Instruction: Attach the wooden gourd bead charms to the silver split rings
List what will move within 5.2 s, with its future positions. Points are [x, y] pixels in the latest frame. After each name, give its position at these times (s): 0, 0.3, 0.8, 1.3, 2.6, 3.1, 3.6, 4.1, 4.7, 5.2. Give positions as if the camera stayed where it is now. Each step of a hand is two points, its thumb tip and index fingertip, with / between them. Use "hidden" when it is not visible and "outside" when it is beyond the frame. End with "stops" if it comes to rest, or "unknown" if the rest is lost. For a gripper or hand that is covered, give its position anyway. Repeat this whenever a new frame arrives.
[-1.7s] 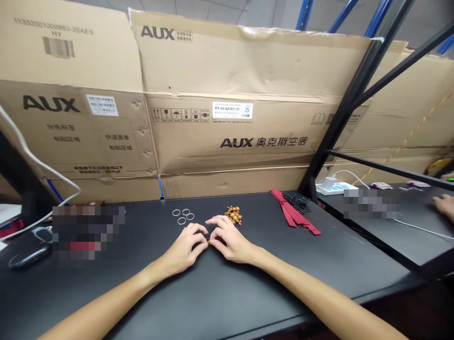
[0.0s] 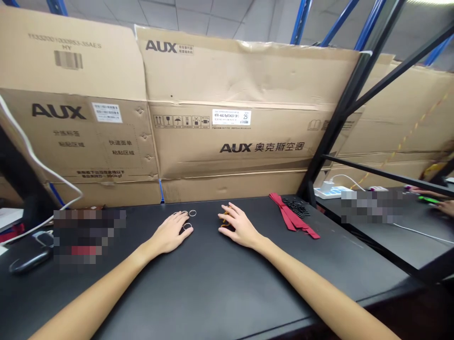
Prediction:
silver split ring: [192, 213] [192, 213] [183, 219] [183, 220] [183, 220] [183, 220] [183, 220] [186, 221] [200, 234] [202, 240]
silver split ring: [187, 226] [187, 226] [180, 226] [174, 227] stops
wooden gourd bead charm: [225, 223] hidden hidden hidden hidden hidden hidden hidden [226, 231] [214, 242]
left hand: [192, 229]/[191, 216] [193, 227]/[193, 216] [186, 223]/[185, 223] [206, 259]/[209, 232] [204, 255]/[205, 229] [205, 252]/[205, 228] [206, 255]/[204, 230] [201, 239]/[195, 225] [200, 240]/[203, 239] [200, 238]/[201, 245]
right hand: [221, 229]/[219, 216] [208, 258]/[201, 236] [214, 250]/[208, 230] [212, 260]/[208, 229] unknown

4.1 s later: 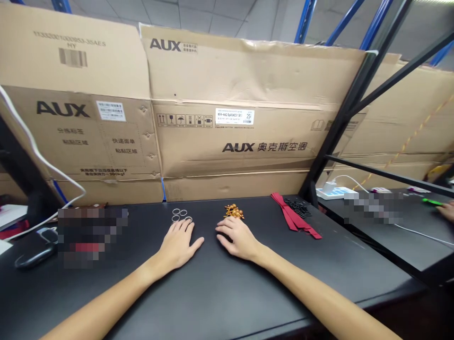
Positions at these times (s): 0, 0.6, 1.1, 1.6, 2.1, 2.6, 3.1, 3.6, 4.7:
silver split ring: [188, 219] [202, 233] [204, 238] [207, 239] [207, 238] [209, 240] stops
wooden gourd bead charm: hidden [227, 230] [216, 240] stops
left hand: [203, 237]/[197, 224] [202, 238]/[205, 237] [202, 237]/[202, 243] [206, 236]/[205, 244] [206, 236]/[206, 244] [206, 239]/[205, 247] stops
right hand: [219, 237]/[215, 231] [229, 229]/[226, 230] [216, 239]/[219, 243] [216, 239]/[217, 244] [216, 239]/[216, 242] [217, 238]/[218, 241] [215, 242]/[217, 245] [216, 239]/[218, 242] [215, 242]/[216, 246]

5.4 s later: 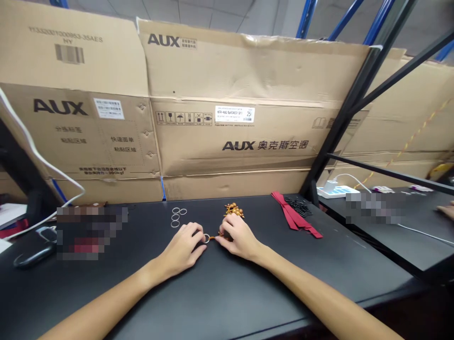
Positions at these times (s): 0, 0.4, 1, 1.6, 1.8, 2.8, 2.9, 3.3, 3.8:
silver split ring: [206, 238] [204, 233] [199, 205] stops
silver split ring: [175, 224] [175, 224] [175, 224] [175, 224] [175, 224] [189, 224] [192, 225] [201, 230] [204, 240]
wooden gourd bead charm: [216, 237] [215, 231] [206, 200] stops
wooden gourd bead charm: hidden hidden hidden hidden hidden [229, 215] [230, 215] [225, 227] [221, 232]
left hand: [204, 245]/[205, 245] [205, 245]/[208, 235] [207, 244]/[205, 227] [208, 250]/[206, 227] [208, 252]/[207, 228] [205, 247]/[206, 229] [206, 247]/[208, 229] [205, 248]/[209, 236] [204, 244]/[208, 241]
right hand: [217, 239]/[221, 236] [219, 233]/[216, 231] [215, 236]/[215, 225] [213, 251]/[211, 226] unknown

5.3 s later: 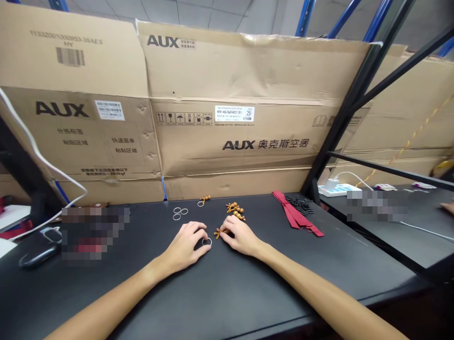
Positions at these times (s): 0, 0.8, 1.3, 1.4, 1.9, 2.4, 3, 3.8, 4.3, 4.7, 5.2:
wooden gourd bead charm: [221, 232] [217, 239] [221, 238] [221, 238] [221, 238] [223, 238] [222, 236] [215, 239] stops
right hand: [222, 233]/[222, 234] [219, 239]/[219, 241] [220, 240]/[218, 239] [221, 239]/[218, 236] [219, 239]/[217, 239] [219, 239]/[220, 239] [221, 238]/[219, 238] [216, 244]/[216, 241] stops

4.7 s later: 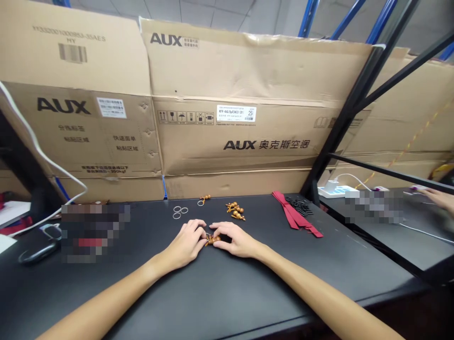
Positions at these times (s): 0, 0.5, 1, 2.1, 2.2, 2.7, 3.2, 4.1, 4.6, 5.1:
silver split ring: [207, 237] [208, 236] [208, 236] [205, 204] stops
silver split ring: [177, 216] [177, 216] [177, 216] [177, 216] [177, 216] [177, 216] [177, 216] [207, 229] [204, 234] [202, 235]
wooden gourd bead charm: [214, 239] [214, 238] [214, 239] [211, 199] stops
wooden gourd bead charm: [238, 215] [238, 215] [238, 215] [238, 215] [238, 215] [238, 215] [238, 215] [229, 228] [222, 233] [220, 236]
left hand: [205, 239]/[205, 242] [204, 238]/[204, 243] [205, 239]/[205, 244] [207, 239]/[204, 225] stops
right hand: [216, 245]/[215, 241] [216, 244]/[214, 241] [216, 244]/[213, 242] [214, 242]/[213, 224] [214, 244]/[213, 223] unknown

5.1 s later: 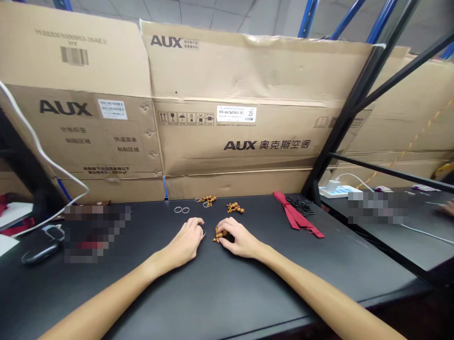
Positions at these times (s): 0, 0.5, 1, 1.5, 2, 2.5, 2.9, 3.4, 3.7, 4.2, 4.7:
silver split ring: [203, 235] [204, 234] [208, 236] [211, 240] stops
left hand: [202, 235]/[202, 240] [202, 234]/[203, 240] [206, 235]/[206, 242] [210, 240]/[210, 248] [211, 242]/[212, 251] [212, 241]/[210, 250] [211, 240]/[210, 250] [212, 238]/[209, 247] stops

